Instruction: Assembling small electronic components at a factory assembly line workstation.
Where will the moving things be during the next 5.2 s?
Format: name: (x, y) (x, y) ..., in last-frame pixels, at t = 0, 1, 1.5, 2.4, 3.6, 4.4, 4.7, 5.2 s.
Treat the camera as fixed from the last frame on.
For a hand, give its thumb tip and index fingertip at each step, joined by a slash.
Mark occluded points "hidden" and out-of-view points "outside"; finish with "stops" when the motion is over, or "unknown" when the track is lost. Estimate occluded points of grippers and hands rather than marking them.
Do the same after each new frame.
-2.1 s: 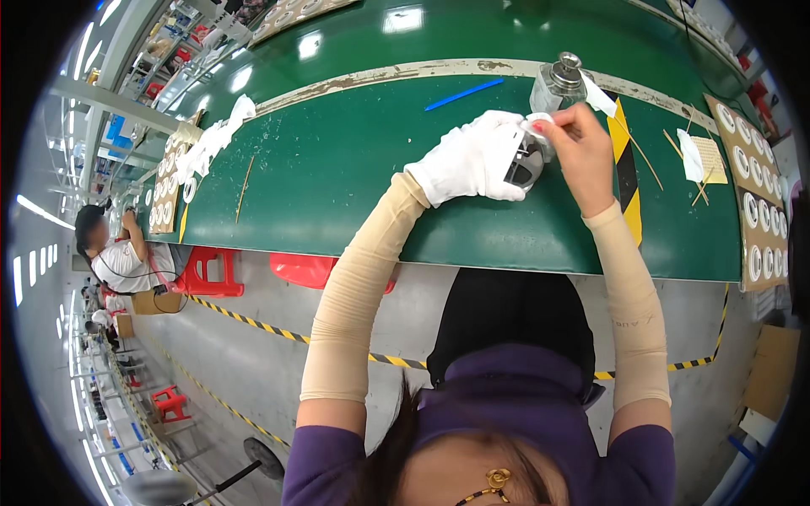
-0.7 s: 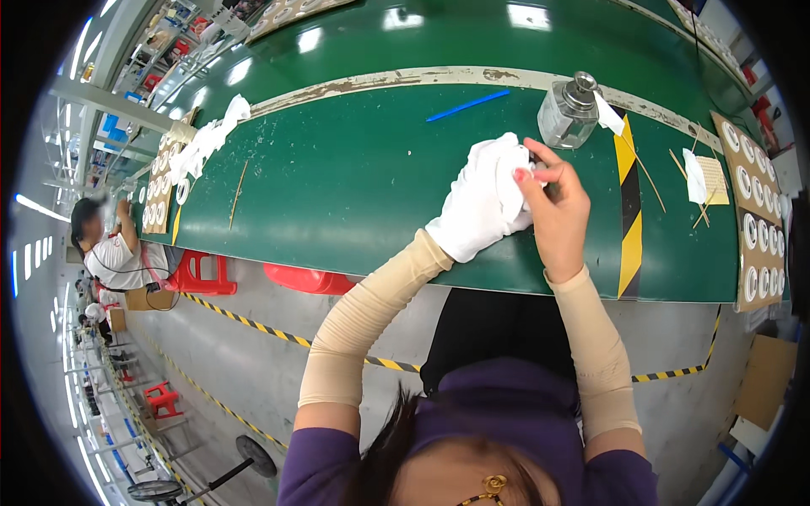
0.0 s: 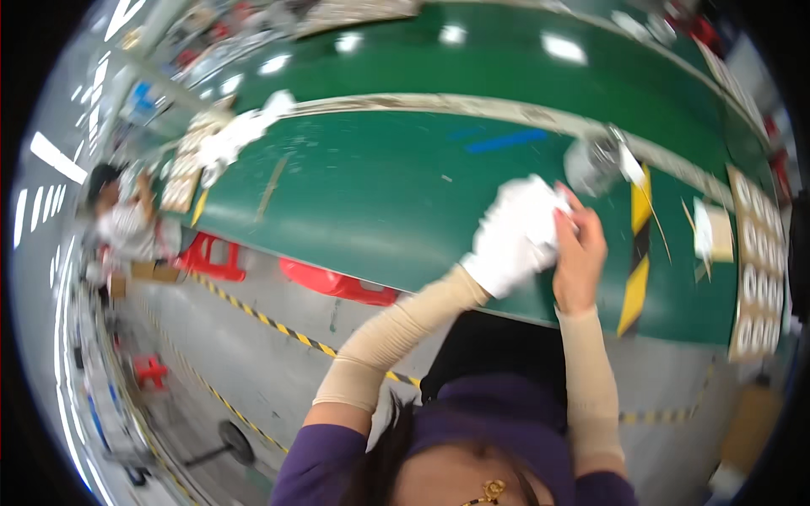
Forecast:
round white device with clear dome: hidden hidden hidden hidden (570, 242) (551, 229) stops
white wiping cloth: (544, 215) (562, 221) (555, 233) (554, 246) (569, 216) (603, 240) (584, 263) (575, 267)
left hand: (564, 243)/(563, 226) (574, 240)/(560, 207) (571, 240)/(557, 210) (580, 236)/(565, 217) (569, 251)/(559, 197) (559, 267)/(547, 188) stops
right hand: (558, 214)/(560, 214) (581, 195)/(579, 183) (582, 227)/(581, 207) (589, 233)/(588, 213) (574, 188)/(564, 188) (615, 232)/(615, 218) (590, 250)/(589, 235) (574, 225)/(574, 225)

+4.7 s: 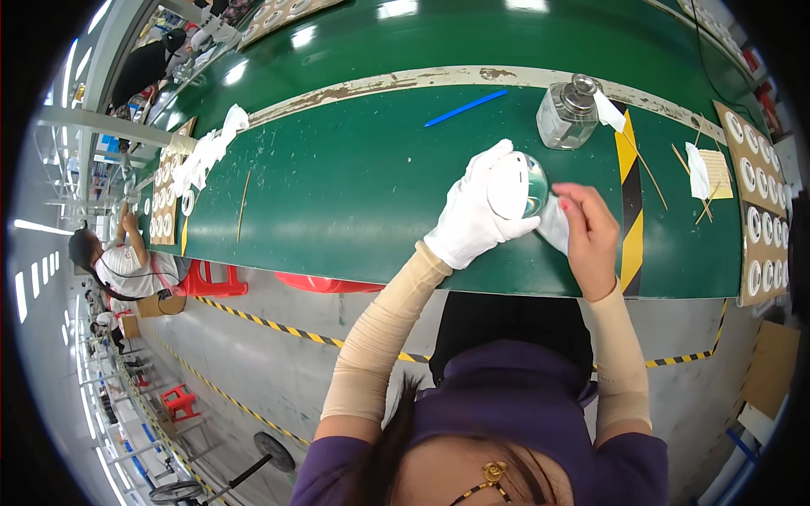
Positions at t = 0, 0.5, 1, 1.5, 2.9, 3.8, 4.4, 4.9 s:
white wiping cloth: (554, 224) (539, 231) stops
blue plastic pry stick: (466, 108) (466, 108) (466, 108) (466, 108) (466, 108) (465, 109) (583, 95) (579, 227)
right hand: (564, 203)/(559, 187) (539, 179)/(539, 179) (546, 175)/(547, 171) (531, 179)/(539, 180) (542, 203)/(544, 200) (486, 91)/(481, 87) (554, 102)/(544, 92) (563, 205)/(566, 198)

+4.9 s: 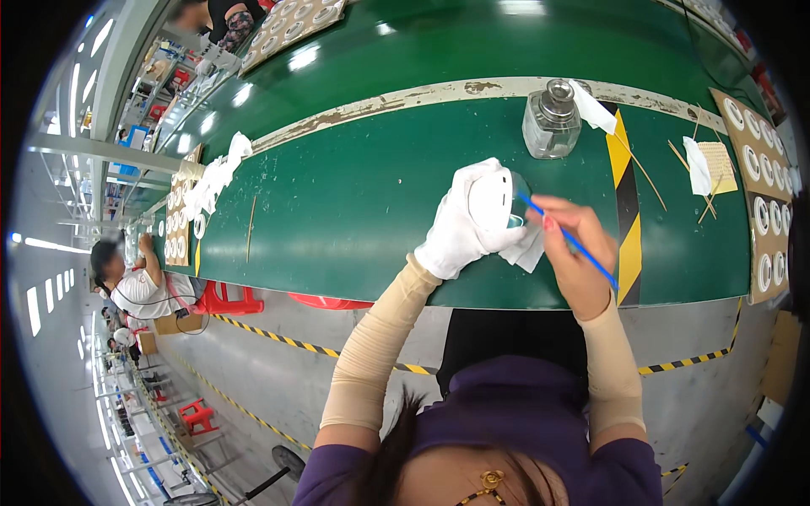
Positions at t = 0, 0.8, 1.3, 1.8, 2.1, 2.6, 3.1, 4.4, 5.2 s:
blue plastic pry stick: (570, 238) (582, 208) (577, 243) (564, 234) (563, 235) (562, 236) (556, 256) (582, 228) (566, 242)
left hand: (525, 234)/(487, 165) (523, 235)/(491, 168) (522, 239)/(491, 169) (525, 241)/(494, 169) (525, 241)/(498, 172) (522, 242)/(499, 172) (518, 252)/(505, 177) (522, 243)/(498, 170) (527, 242)/(499, 170)
right hand: (548, 218)/(551, 210) (533, 202)/(525, 198) (546, 216)/(537, 213) (536, 209)/(525, 203) unknown

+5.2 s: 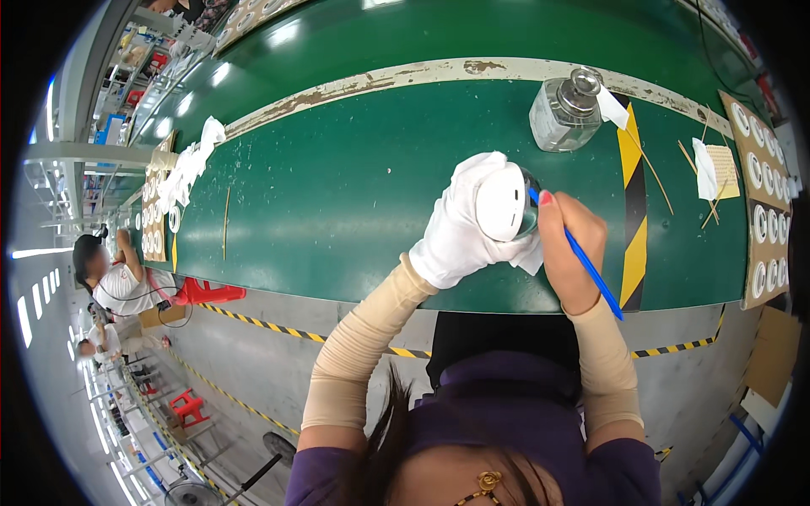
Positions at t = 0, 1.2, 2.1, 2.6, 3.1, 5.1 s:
blue plastic pry stick: (577, 250) (549, 293) (568, 284) (563, 274) (570, 277) (581, 226)
right hand: (546, 200)/(555, 228) (527, 240)/(544, 256) (532, 244)/(546, 235) (529, 233)/(540, 228) (532, 236)/(540, 235) (535, 205)/(539, 199)

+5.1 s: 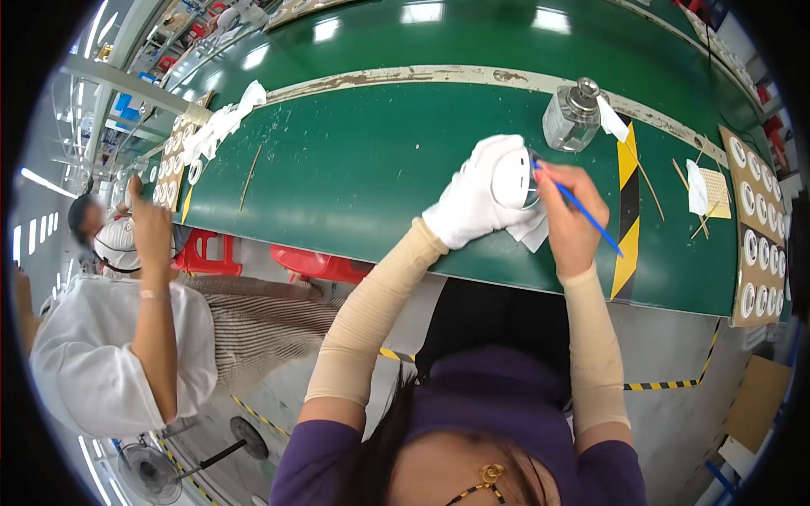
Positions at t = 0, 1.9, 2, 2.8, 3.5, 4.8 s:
round white device with clear dome: (516, 178) (514, 185) (514, 185) (506, 192) (510, 180) (510, 181)
white wiping cloth: (530, 229) (530, 229) (530, 229) (530, 229) (583, 140) (533, 149)
blue plastic pry stick: (577, 205) (547, 262) (549, 258) (425, 79) (376, 138) (376, 138)
left hand: (531, 212)/(513, 139) (524, 218)/(525, 156) (524, 218)/(525, 156) (530, 206)/(540, 161) (520, 221)/(510, 144) (524, 219)/(515, 149)
right hand: (539, 184)/(542, 179) (529, 217)/(535, 212) (530, 213)/(537, 208) (429, 121)/(436, 107) (592, 154)/(595, 150) (527, 164)/(532, 168)

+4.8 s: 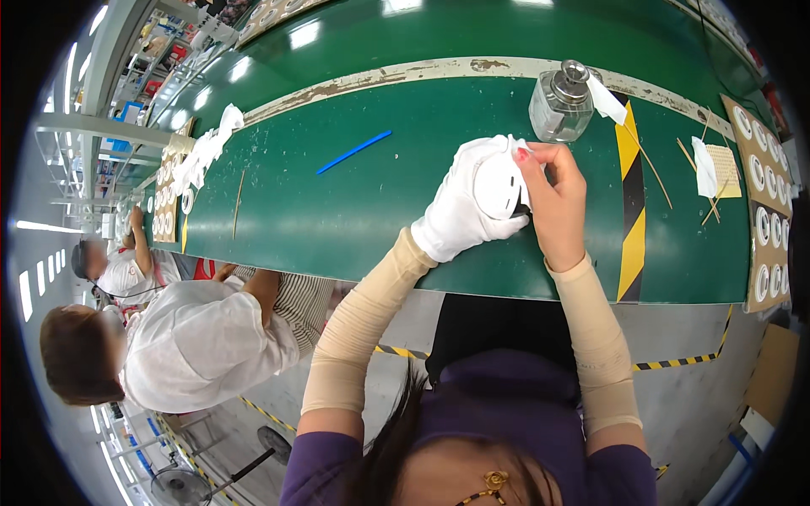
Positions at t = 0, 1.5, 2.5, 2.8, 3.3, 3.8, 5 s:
white wiping cloth: (520, 152) (539, 210) (535, 174) (584, 90) (541, 197) (532, 182) (540, 189)
right hand: (517, 166)/(523, 169) (530, 202)/(529, 183) (528, 163)/(528, 155) (580, 69)/(585, 58) (548, 183)/(549, 171) (539, 170)/(536, 175) (541, 170)/(537, 174)

